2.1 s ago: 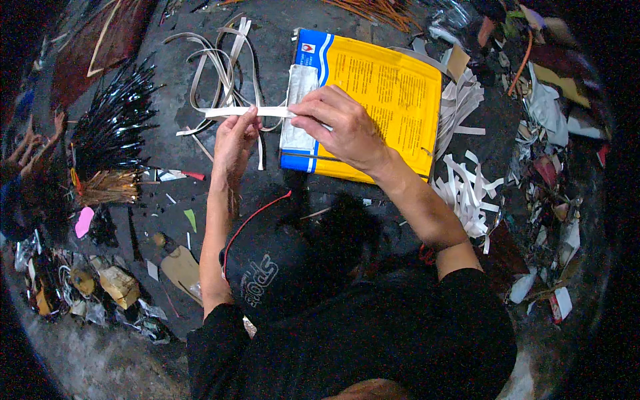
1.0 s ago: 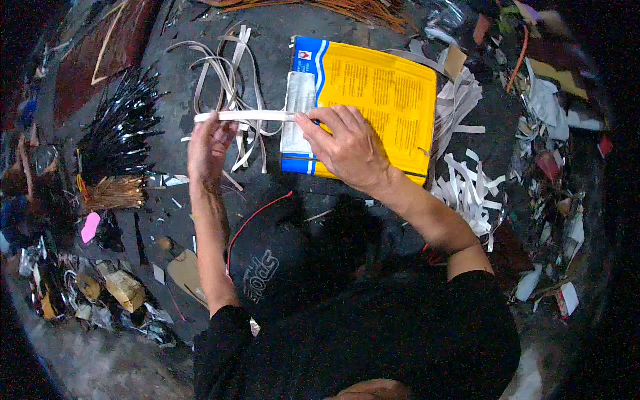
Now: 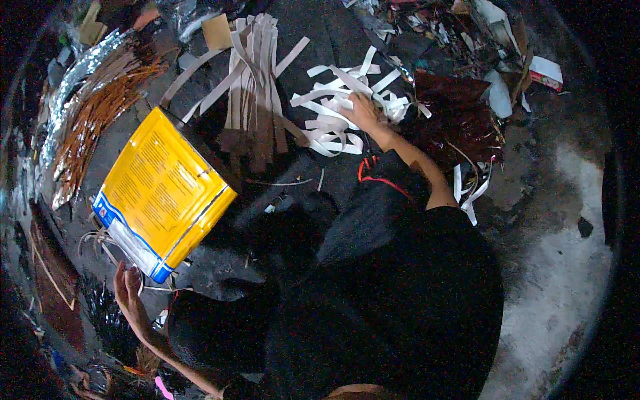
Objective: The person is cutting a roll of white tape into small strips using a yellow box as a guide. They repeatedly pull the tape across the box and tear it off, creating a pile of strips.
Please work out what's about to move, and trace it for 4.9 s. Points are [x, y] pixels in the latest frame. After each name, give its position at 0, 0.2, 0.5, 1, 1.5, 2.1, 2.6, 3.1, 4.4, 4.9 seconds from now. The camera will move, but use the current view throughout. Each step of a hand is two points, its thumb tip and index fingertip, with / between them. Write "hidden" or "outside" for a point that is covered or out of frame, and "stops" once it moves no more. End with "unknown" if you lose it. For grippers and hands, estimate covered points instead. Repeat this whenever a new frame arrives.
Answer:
white strip: [348, 102] [348, 101] [353, 81] [127, 164] [168, 164] [185, 181] [179, 184] [175, 185] [173, 191] [179, 184]
left hand: [127, 275]/[124, 264] [132, 271]/[129, 260] [126, 263]/[123, 252] [195, 265]/[164, 198] [137, 271]/[134, 256] [131, 247]/[136, 246] [131, 245]/[133, 244] [131, 245]/[137, 243] [130, 244]/[139, 242] [134, 252]/[139, 248]
right hand: [344, 110]/[350, 97] [343, 108]/[349, 97] [349, 98]/[357, 98] [114, 193]/[137, 191] [224, 28]/[218, 52] [188, 131]/[181, 120] [135, 238]/[130, 235] [142, 233]/[132, 238] [140, 243]/[132, 239] [140, 242]/[132, 239]

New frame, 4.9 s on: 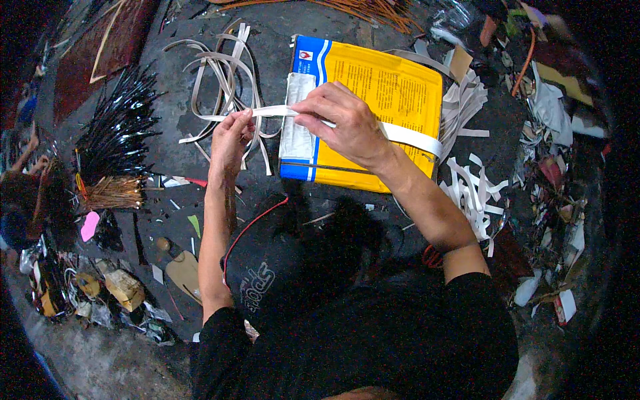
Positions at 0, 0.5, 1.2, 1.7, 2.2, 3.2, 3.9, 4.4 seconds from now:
white strip: [385, 130] [360, 126] [323, 121] [281, 108] [254, 113] [230, 117] [231, 106] [228, 108]
left hand: [246, 111]/[251, 113] [271, 108]/[277, 117] [272, 107]/[277, 114] [239, 105]/[252, 110] [259, 110]/[264, 117] [230, 114]/[234, 118] [289, 106]/[284, 111] [286, 109]/[280, 110]
right hand: [303, 121]/[300, 109] [301, 120]/[299, 109] [300, 122]/[299, 110] [298, 120]/[299, 110] [302, 123]/[303, 114] [303, 117]/[304, 111] [316, 120]/[317, 112] [309, 134]/[303, 110]

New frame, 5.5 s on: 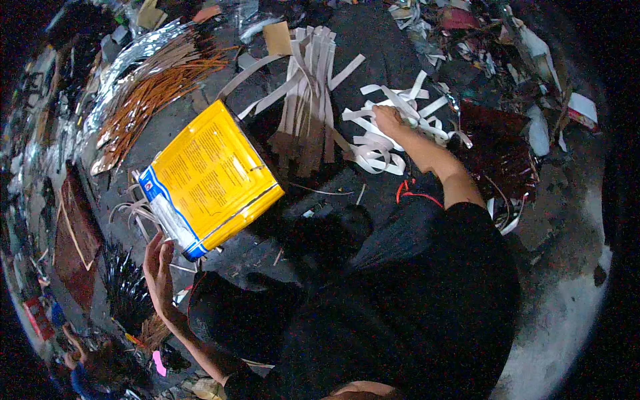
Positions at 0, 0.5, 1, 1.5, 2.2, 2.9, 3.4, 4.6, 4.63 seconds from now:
white strip: [374, 112] [303, 97] [246, 174] [251, 187] [222, 186] [229, 181] [228, 184] [222, 189] [221, 188]
left hand: [165, 245]/[161, 234] [182, 222]/[161, 192] [215, 238]/[186, 196] [191, 259]/[192, 250] [172, 226]/[176, 224] [172, 222]/[177, 221] [171, 225]/[177, 221] [168, 227]/[175, 221] [166, 227]/[173, 221]
right hand: [376, 118]/[377, 111] [320, 106]/[318, 100] [240, 210]/[224, 181] [287, 167]/[279, 153] [191, 199]/[185, 191] [185, 215]/[173, 216] [180, 224]/[174, 219] stops

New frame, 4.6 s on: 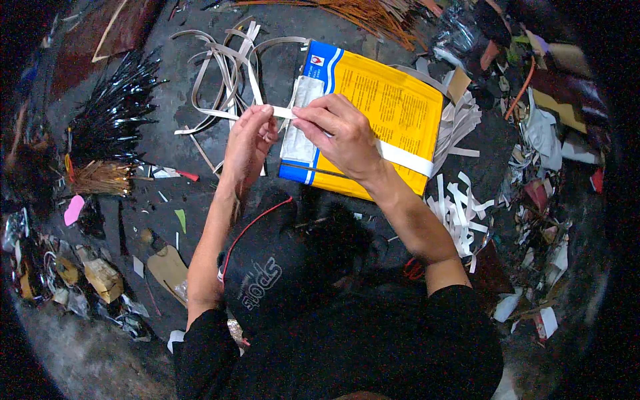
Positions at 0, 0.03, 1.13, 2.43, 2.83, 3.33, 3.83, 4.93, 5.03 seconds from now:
white strip: [382, 149] [383, 148] [351, 137] [264, 111] [247, 113] [233, 114] [228, 114] hidden hidden
left hand: [268, 109]/[276, 110] [266, 107]/[276, 108] [280, 111]/[284, 119] [260, 106]/[278, 114] [269, 113]/[272, 123] [254, 113]/[257, 123] [240, 113]/[244, 123] [225, 121]/[226, 107] [227, 119]/[227, 105]
right hand: [301, 126]/[302, 114] [301, 125]/[301, 113] [301, 124]/[301, 113] [302, 125]/[302, 116] [307, 128]/[308, 119] [308, 129]/[309, 120] [310, 131]/[307, 121] [441, 215]/[441, 217] [437, 220]/[438, 219]

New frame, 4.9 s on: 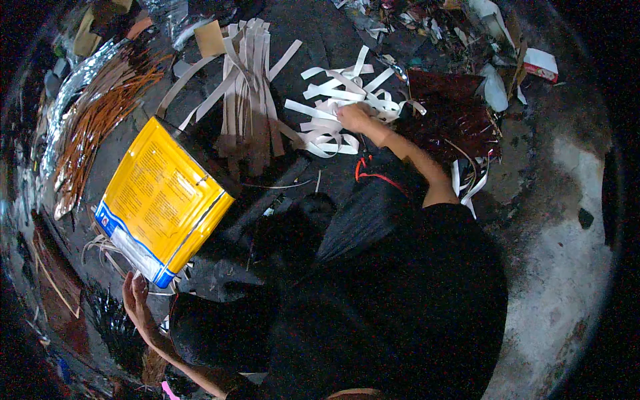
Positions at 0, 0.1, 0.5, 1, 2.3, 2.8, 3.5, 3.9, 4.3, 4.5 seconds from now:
white strip: [337, 116] [336, 119] [303, 88] [176, 195] [176, 197] [172, 201] [172, 203] [171, 204] [157, 220] [160, 220]
left hand: [134, 285]/[131, 274] [132, 285]/[129, 274] [119, 267]/[113, 249] [143, 275]/[145, 275] [129, 251]/[136, 248] [133, 255]/[139, 251] [133, 253]/[137, 248] [134, 253]/[139, 250] [128, 255]/[138, 252] [131, 250]/[142, 252]
right hand: [337, 116]/[340, 115] [340, 121]/[341, 119] [307, 91]/[308, 91] [198, 165]/[205, 156] [144, 247]/[136, 247] [139, 252]/[132, 248] stops

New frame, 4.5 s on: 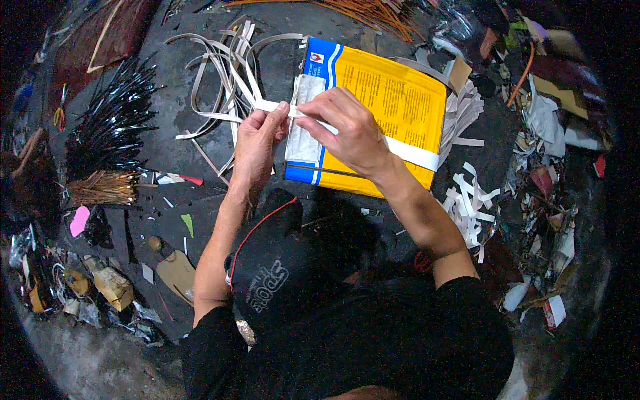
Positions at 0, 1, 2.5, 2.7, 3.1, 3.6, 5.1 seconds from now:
white strip: [365, 136] [322, 124] [249, 113] [240, 114] [235, 115] [220, 119] [230, 117]
left hand: [283, 104]/[286, 119] [265, 105]/[279, 115] [263, 112]/[266, 121] [257, 113]/[260, 120] [249, 114]/[251, 118] [219, 113]/[228, 117] [280, 115]/[281, 116]
right hand: [305, 125]/[308, 113] [307, 123]/[309, 113] [316, 129]/[317, 122] [309, 125]/[309, 119] [317, 130]/[320, 125] [303, 125]/[303, 118] [311, 146]/[302, 123]

